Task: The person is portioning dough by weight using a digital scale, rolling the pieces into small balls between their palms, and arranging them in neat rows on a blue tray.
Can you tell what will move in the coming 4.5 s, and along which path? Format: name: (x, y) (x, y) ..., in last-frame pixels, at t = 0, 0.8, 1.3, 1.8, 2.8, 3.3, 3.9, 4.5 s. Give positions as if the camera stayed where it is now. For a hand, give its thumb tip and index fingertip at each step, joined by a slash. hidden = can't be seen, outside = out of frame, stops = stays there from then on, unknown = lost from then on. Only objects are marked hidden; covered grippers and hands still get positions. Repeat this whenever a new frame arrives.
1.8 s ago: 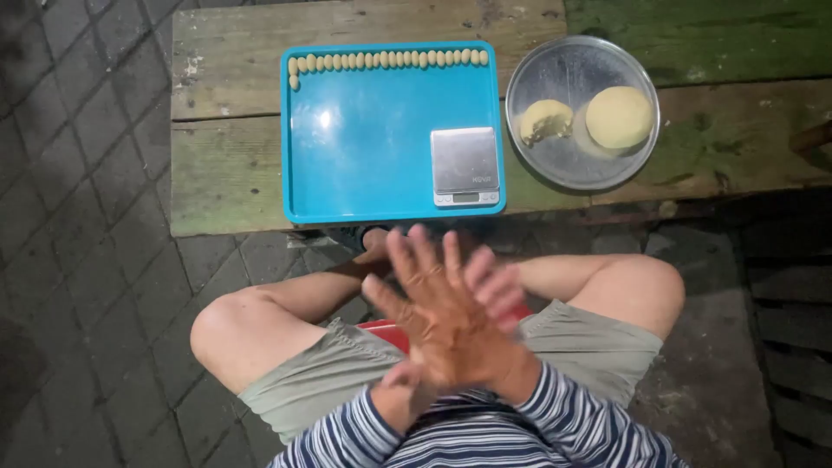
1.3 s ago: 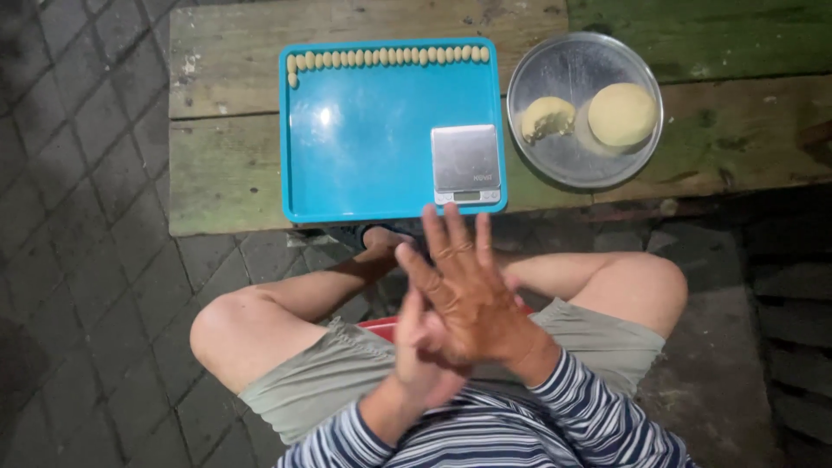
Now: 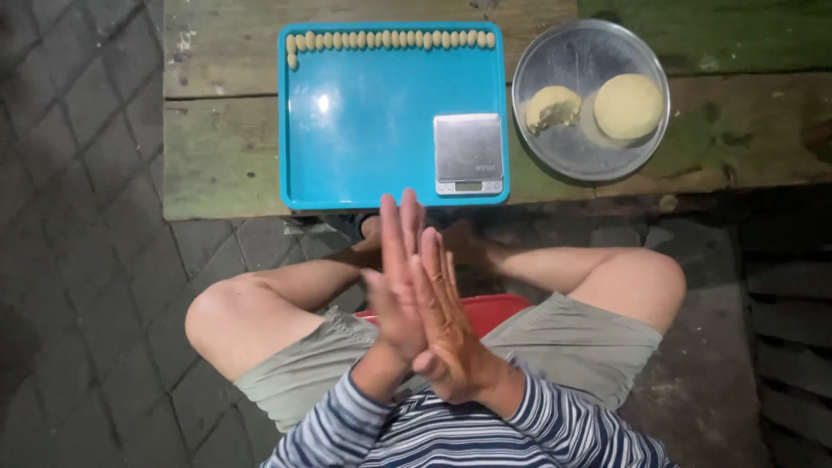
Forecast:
left hand: (369, 273)/(388, 199) (505, 339)/(492, 236) (511, 342)/(503, 224) (488, 288)/(466, 194) (513, 320)/(513, 220) (469, 225)/(461, 174) (519, 212)/(487, 167) (395, 165)/(393, 136)
right hand: (426, 362)/(417, 268) (514, 221)/(445, 211) (511, 233)/(441, 214) (527, 227)/(451, 198) (534, 226)/(483, 185) (504, 252)/(445, 222) (491, 217)/(442, 192) (476, 142)/(414, 134)

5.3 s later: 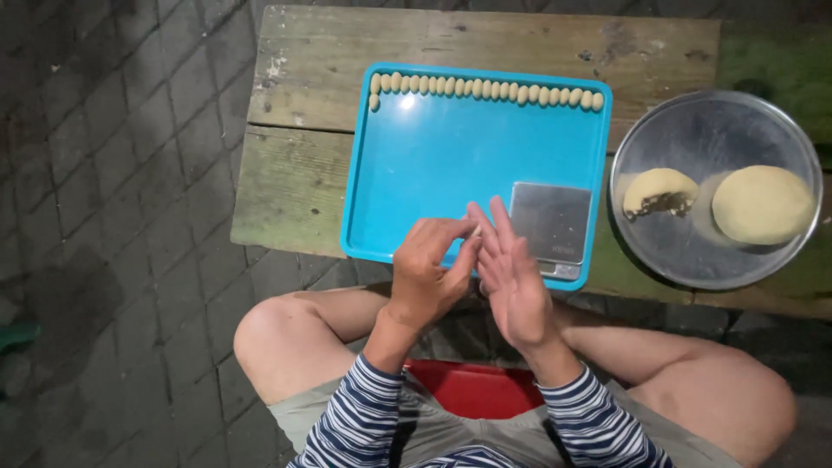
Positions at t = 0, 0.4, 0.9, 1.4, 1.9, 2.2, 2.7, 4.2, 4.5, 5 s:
small oval dough ball: (477, 233) (388, 105) stops
small pale dough piece: hidden hidden hidden hidden hidden hidden hidden hidden (679, 218) (572, 231)
left hand: (479, 236)/(479, 223) (394, 109)/(390, 99) (389, 102)/(381, 99) (337, 198)/(337, 191) (398, 108)/(385, 104) (393, 100)/(382, 102) (341, 143)/(344, 146) (379, 309)/(376, 298) (378, 311)/(373, 298) (379, 314)/(375, 305)
right hand: (524, 241)/(496, 200) (556, 280)/(551, 227) (611, 306)/(602, 264) (666, 299)/(669, 273) (644, 328)/(641, 304) (648, 329)/(642, 308) (664, 307)/(664, 287) (671, 219)/(678, 224) (670, 247)/(675, 250) (581, 243)/(579, 241)

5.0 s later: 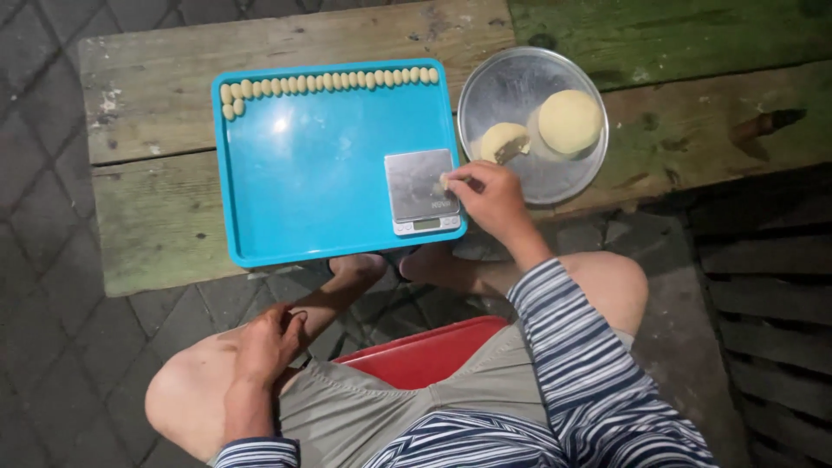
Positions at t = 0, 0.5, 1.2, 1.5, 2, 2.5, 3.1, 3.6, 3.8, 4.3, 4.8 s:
small pale dough piece: (445, 181) (432, 183) (432, 183) (432, 183) (432, 183) (432, 183) (429, 183) (420, 181) stops
right hand: (449, 182)/(447, 181) (522, 171)/(518, 166) (508, 161)/(512, 146) (508, 162)/(514, 153) (517, 162)/(524, 158) (526, 158)/(521, 154) (429, 178)/(426, 176) (418, 181)/(414, 176) (429, 180)/(416, 175) (453, 180)/(445, 173) (495, 160)/(494, 153)

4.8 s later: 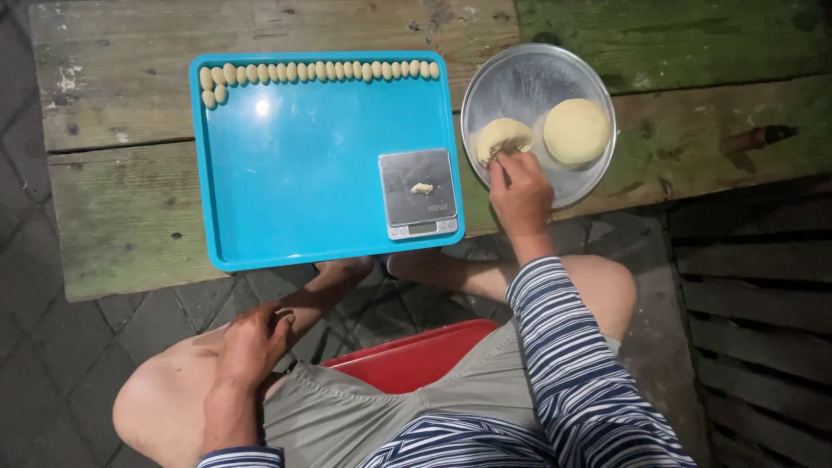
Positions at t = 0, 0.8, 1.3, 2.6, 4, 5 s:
small pale dough piece: (421, 189) (421, 189) (419, 188) hidden hidden (441, 362)
left hand: (286, 320)/(281, 307) (293, 317)/(281, 305) (290, 317)/(277, 304) (439, 375)/(444, 362) (416, 377)/(437, 357) (433, 384)/(441, 371)
right hand: (497, 164)/(496, 156) (437, 181)/(436, 181) (422, 190)/(421, 187) (434, 343)/(434, 345) (434, 355)/(435, 353) (446, 352)/(448, 344)

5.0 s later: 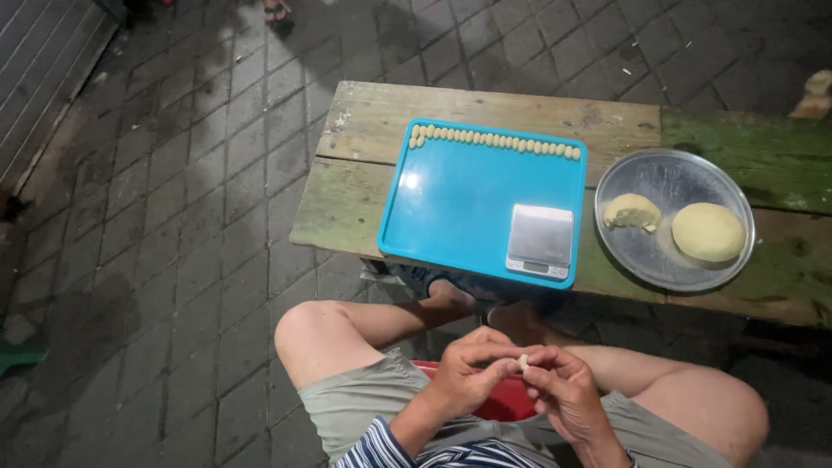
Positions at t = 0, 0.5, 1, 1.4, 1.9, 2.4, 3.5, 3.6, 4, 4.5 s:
left hand: (514, 361)/(524, 351) (517, 359)/(520, 353) (504, 361)/(521, 351) (489, 362)/(515, 357) (511, 359)/(536, 356) (516, 358)/(527, 342) (502, 354)/(514, 337) (498, 357)/(512, 352) (501, 356)/(514, 353) (503, 350)/(515, 338)
right hand: (527, 370)/(531, 364) (523, 365)/(520, 358) (521, 365)/(523, 361) (506, 360)/(507, 357) (522, 363)/(524, 360) (520, 364)/(518, 360) (518, 366)/(516, 357) (518, 367)/(516, 360) (517, 368)/(517, 363) (518, 358)/(519, 354)

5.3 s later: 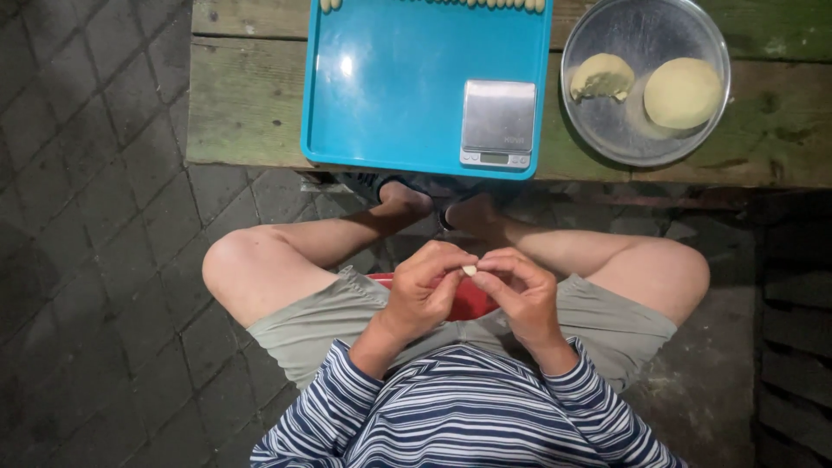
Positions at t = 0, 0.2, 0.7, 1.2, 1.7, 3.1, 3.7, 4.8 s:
left hand: (462, 265)/(477, 260) (466, 263)/(480, 245) (466, 264)/(478, 260) (466, 262)/(479, 246) (466, 263)/(477, 254) (463, 263)/(473, 258) (473, 274)/(478, 269) (415, 218)/(446, 162)
right hand: (475, 273)/(479, 264) (477, 275)/(477, 265) (476, 272)/(480, 266) (473, 272)/(479, 267) (473, 274)/(477, 265) (476, 271)/(483, 260) (481, 272)/(484, 263) (404, 213)/(474, 168)

